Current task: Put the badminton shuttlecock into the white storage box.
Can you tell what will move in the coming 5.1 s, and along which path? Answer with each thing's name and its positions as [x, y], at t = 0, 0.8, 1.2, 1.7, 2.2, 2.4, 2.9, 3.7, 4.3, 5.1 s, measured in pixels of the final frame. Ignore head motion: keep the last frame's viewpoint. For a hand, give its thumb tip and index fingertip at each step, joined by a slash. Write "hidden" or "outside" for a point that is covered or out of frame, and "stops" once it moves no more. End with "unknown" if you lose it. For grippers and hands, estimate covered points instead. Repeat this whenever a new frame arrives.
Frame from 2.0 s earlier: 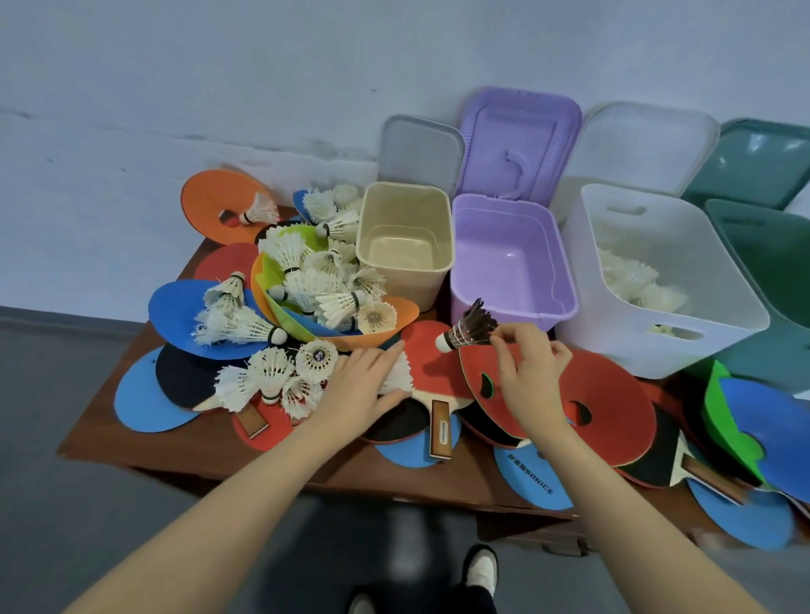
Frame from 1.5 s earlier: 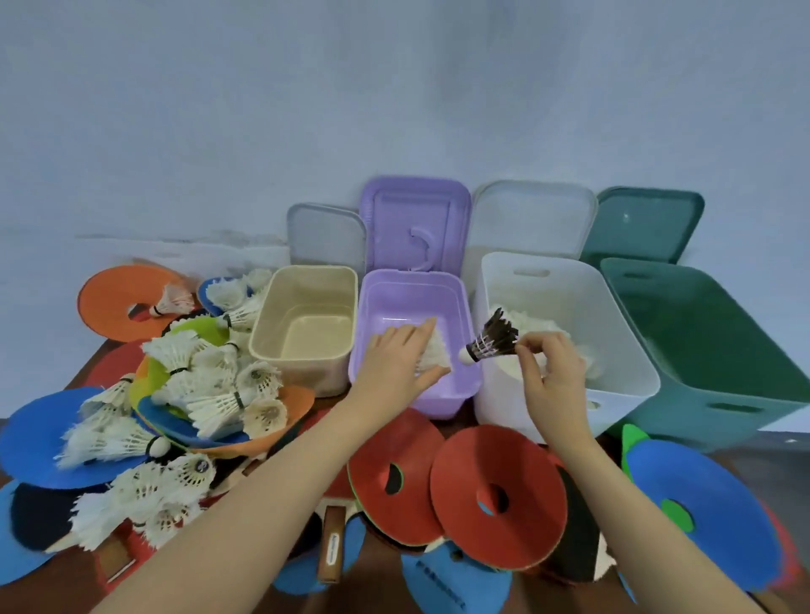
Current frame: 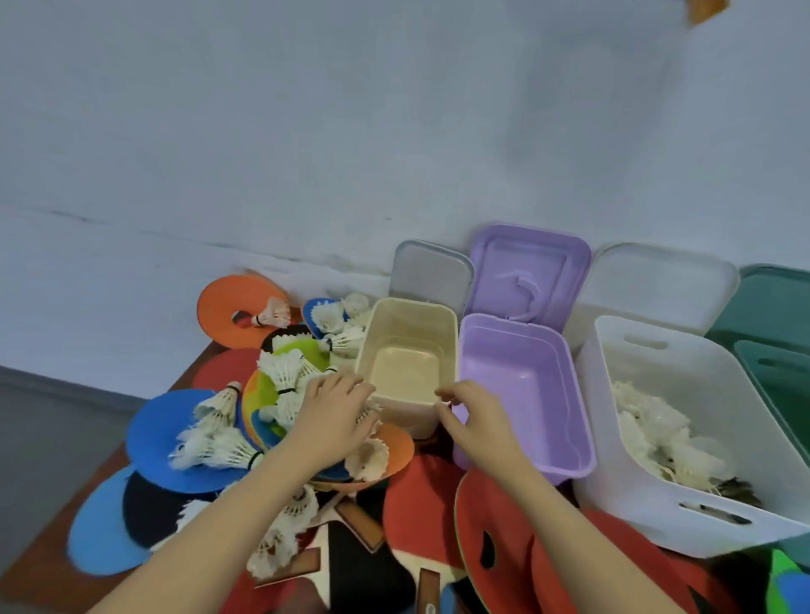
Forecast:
cream feather shuttlecock: [367, 460] [403, 438] [456, 429] [684, 402] hidden hidden hidden hidden hidden hidden
white shuttlecock: hidden [329, 444] [380, 410] [635, 378] [680, 391] [680, 391] hidden hidden hidden hidden
white shuttlecock: [361, 415] [361, 415] [361, 415] [361, 415] [361, 415] [361, 415] [360, 418] [358, 424] [411, 404] [719, 389]
white shuttlecock bunch: hidden hidden hidden hidden hidden hidden hidden [331, 397] [367, 391] [659, 373]
left hand: [377, 412]/[374, 391] [338, 453]/[343, 422] [383, 424]/[384, 402] [637, 390]/[624, 374] [676, 378]/[667, 343] [650, 379]/[637, 352] [478, 371]/[467, 363] [333, 382]/[338, 370] [356, 337]/[356, 341] [666, 342]/[654, 349]
right hand: [440, 408]/[436, 396] [428, 426]/[420, 427] [482, 416]/[476, 414] [707, 395]/[702, 390] [735, 390]/[727, 376] [694, 388]/[685, 376] [522, 367]/[510, 364] [355, 408]/[354, 410] [422, 382]/[418, 382] [735, 377]/[728, 372]

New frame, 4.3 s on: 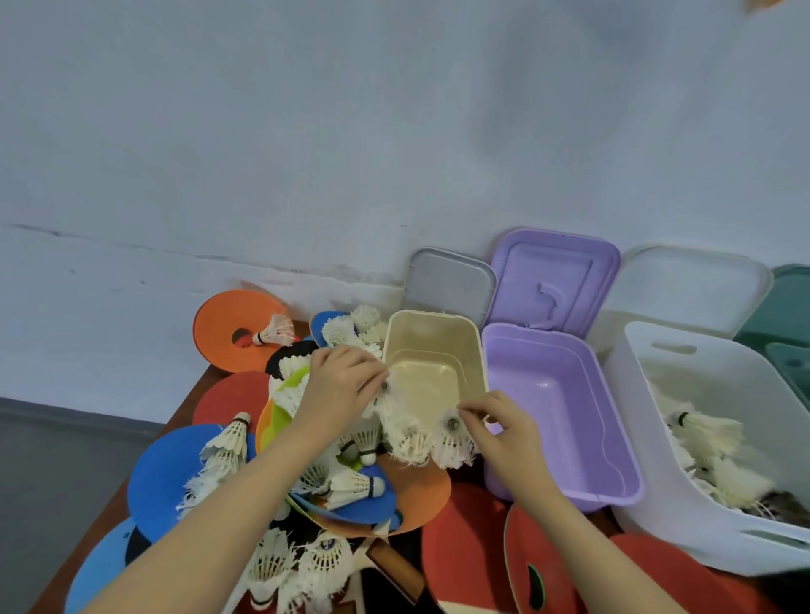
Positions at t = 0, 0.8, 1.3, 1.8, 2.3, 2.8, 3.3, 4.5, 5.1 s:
white shuttlecock: [452, 439] [770, 404] [725, 392] hidden hidden hidden hidden hidden hidden
white shuttlecock bunch: [402, 428] [713, 391] [689, 389] hidden hidden hidden hidden hidden hidden
white shuttlecock: [300, 405] [300, 405] [300, 405] [300, 405] [304, 403] [308, 401] [322, 359] [704, 448] hidden
white shuttlecock: hidden hidden hidden [314, 467] [314, 467] [314, 469] [363, 432] [755, 489] hidden
left hand: [388, 368]/[385, 370] [721, 359]/[705, 364] [678, 385]/[668, 367] [577, 368]/[566, 359] [361, 380]/[366, 367] [292, 399]/[303, 372] [309, 374]/[321, 355] [726, 457]/[703, 451] [659, 436]/[633, 423]
right hand: [463, 414]/[460, 415] [791, 391]/[784, 387] [742, 393]/[730, 379] [636, 380]/[626, 366] [416, 395]/[413, 382] [320, 444]/[326, 426] [384, 409]/[379, 410] [777, 475]/[765, 482] [718, 444]/[699, 433]

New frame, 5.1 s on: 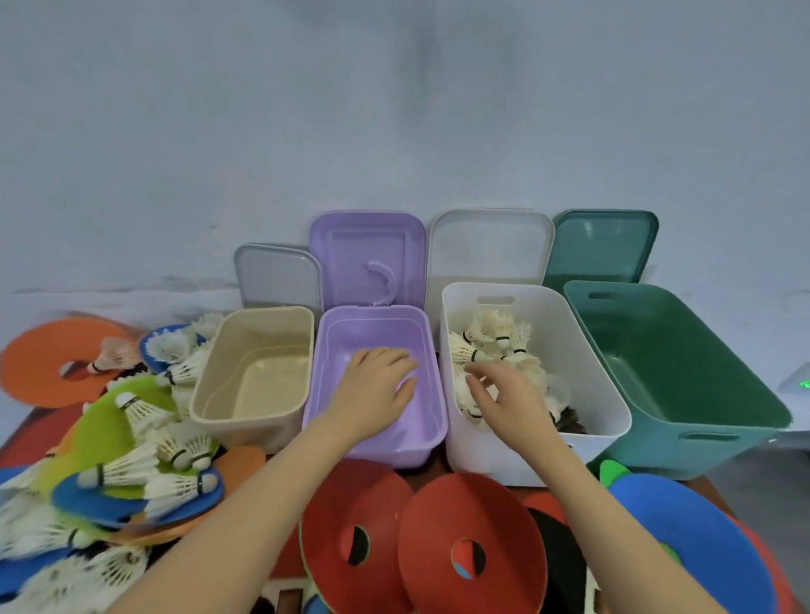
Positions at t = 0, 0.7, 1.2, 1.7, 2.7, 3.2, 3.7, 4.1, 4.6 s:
white shuttlecock: [177, 490] [177, 490] [174, 494] [176, 479] [239, 401] [481, 354] [553, 346] hidden hidden
white shuttlecock: [124, 470] [143, 460] [157, 476] [173, 474] [193, 415] [430, 351] [498, 356] hidden hidden
left hand: [413, 380]/[412, 374] [115, 450]/[130, 427] [132, 453]/[148, 419] [135, 484]/[165, 440] [155, 393]/[171, 386] [410, 327]/[414, 328] [499, 338]/[492, 337] [470, 338]/[459, 330] [275, 325]/[282, 305]
right hand: [470, 377]/[463, 370] [170, 467]/[180, 447] [163, 508]/[183, 474] [169, 490]/[181, 463] [229, 421]/[238, 390] [475, 371]/[485, 341] [552, 367]/[548, 347] [516, 354]/[510, 334] [354, 325]/[350, 314]

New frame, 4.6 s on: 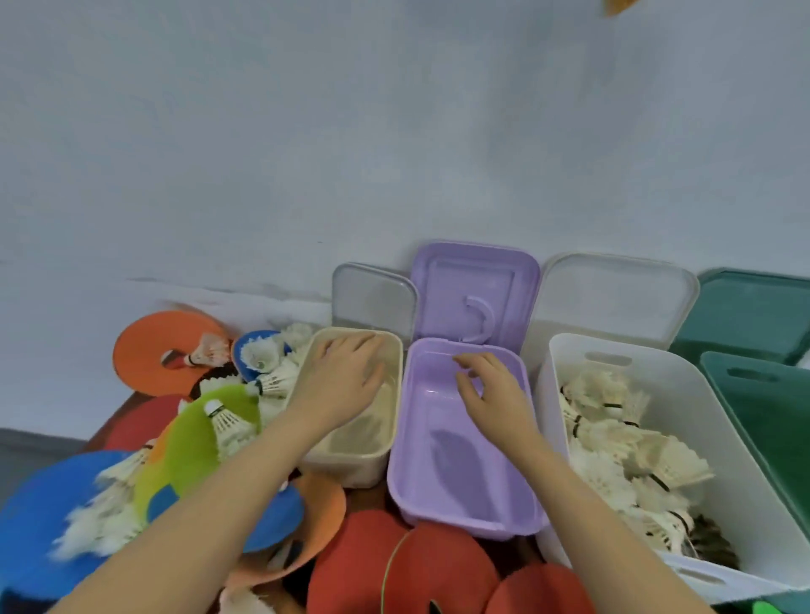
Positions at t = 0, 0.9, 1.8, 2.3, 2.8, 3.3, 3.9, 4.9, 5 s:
white shuttlecock: [228, 424] [224, 423] [398, 362] [607, 402] [589, 417] hidden hidden hidden hidden
white shuttlecock: [277, 380] [264, 382] [468, 374] [689, 449] hidden hidden hidden hidden hidden
white shuttlecock: [262, 353] [262, 353] [262, 353] [262, 353] [262, 353] [262, 353] hidden [246, 327] [243, 322]
left hand: [383, 365]/[385, 338] [217, 411]/[227, 395] [381, 365]/[379, 350] [588, 417]/[601, 388] [597, 439]/[592, 419] [454, 393]/[450, 379] [255, 351]/[260, 326] [243, 326]/[242, 312] [238, 323]/[240, 309]
right hand: [460, 374]/[455, 359] [263, 385]/[259, 370] [453, 380]/[462, 363] [671, 450]/[686, 427] [647, 486]/[642, 444] [533, 409]/[524, 387] [310, 349]/[315, 334] [298, 328]/[297, 336] [297, 322]/[294, 329]

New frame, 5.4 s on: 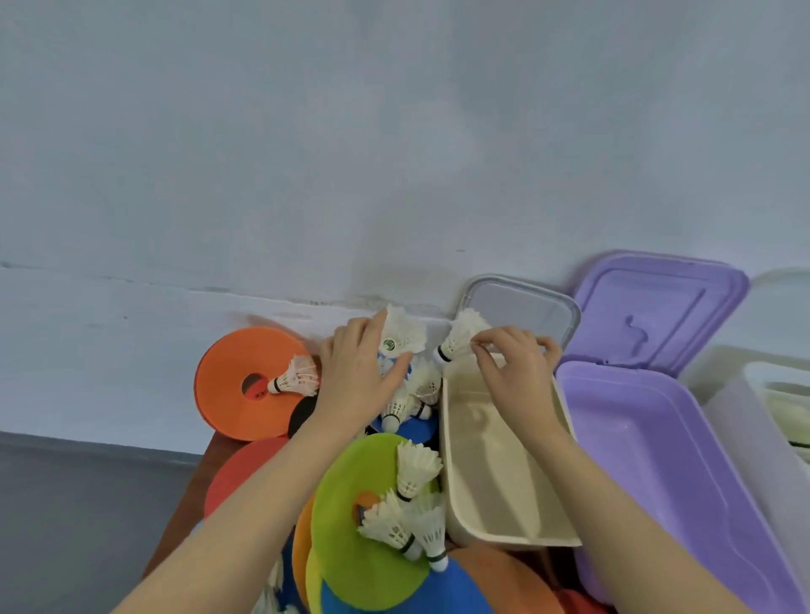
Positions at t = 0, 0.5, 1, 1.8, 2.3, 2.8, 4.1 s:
white shuttlecock: [400, 334] [695, 391] outside hidden hidden hidden hidden
white shuttlecock: [462, 334] [745, 403] outside hidden hidden hidden hidden
white shuttlecock: [416, 468] [416, 468] [416, 468] [416, 468] [416, 468] [412, 476] [635, 439]
white shuttlecock: [345, 435] [345, 435] [345, 435] [345, 435] [344, 435] [343, 434] [578, 409]
left hand: [408, 351]/[385, 314] [686, 405]/[671, 342] outside [727, 412]/[685, 378] [436, 411]/[428, 378] [333, 424]/[334, 407] [572, 400]/[573, 380]
right hand: [478, 345]/[473, 348] [773, 422]/[762, 417] outside [778, 414]/[750, 393] [500, 403]/[492, 382] [398, 458]/[396, 443] [664, 442]/[664, 427]

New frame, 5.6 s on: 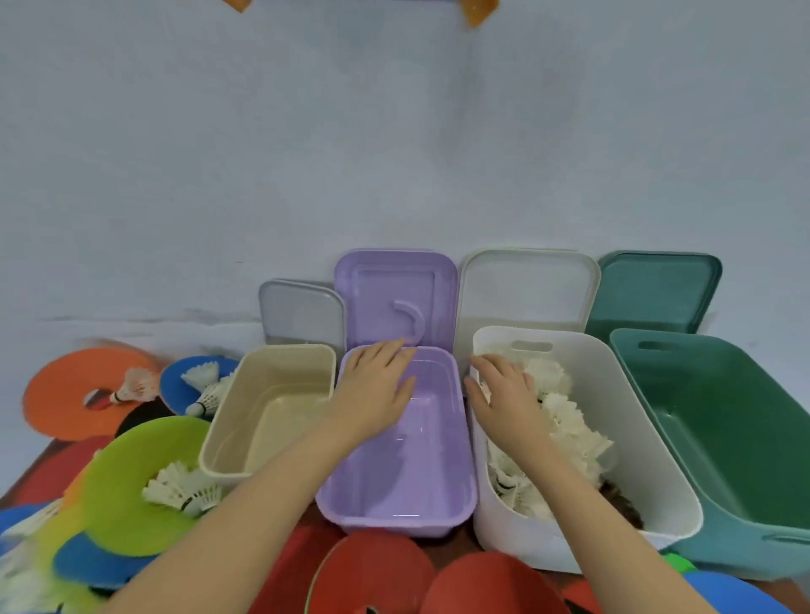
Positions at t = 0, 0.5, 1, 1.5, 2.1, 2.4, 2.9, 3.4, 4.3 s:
white shuttlecock with pinkish feathers: [137, 386] [137, 386] [139, 386] [140, 386] [112, 358] [144, 334] [364, 350] [515, 352] hidden
white shuttlecock: [202, 376] [202, 376] [202, 376] [197, 374] [176, 352] [210, 353] [431, 375] [591, 357] hidden
left hand: [412, 378]/[410, 360] [169, 374]/[188, 348] [73, 366]/[107, 345] [136, 398]/[135, 356] [100, 363]/[98, 329] [138, 343]/[132, 302] [365, 358]/[354, 310] [518, 361]/[509, 318] [429, 356]/[429, 324]
right hand: [470, 377]/[467, 358] [248, 379]/[253, 365] [167, 361]/[179, 342] [186, 377]/[199, 351] [157, 362]/[177, 332] [191, 365]/[210, 332] [420, 385]/[431, 359] [589, 368]/[596, 343] [487, 366]/[483, 340]

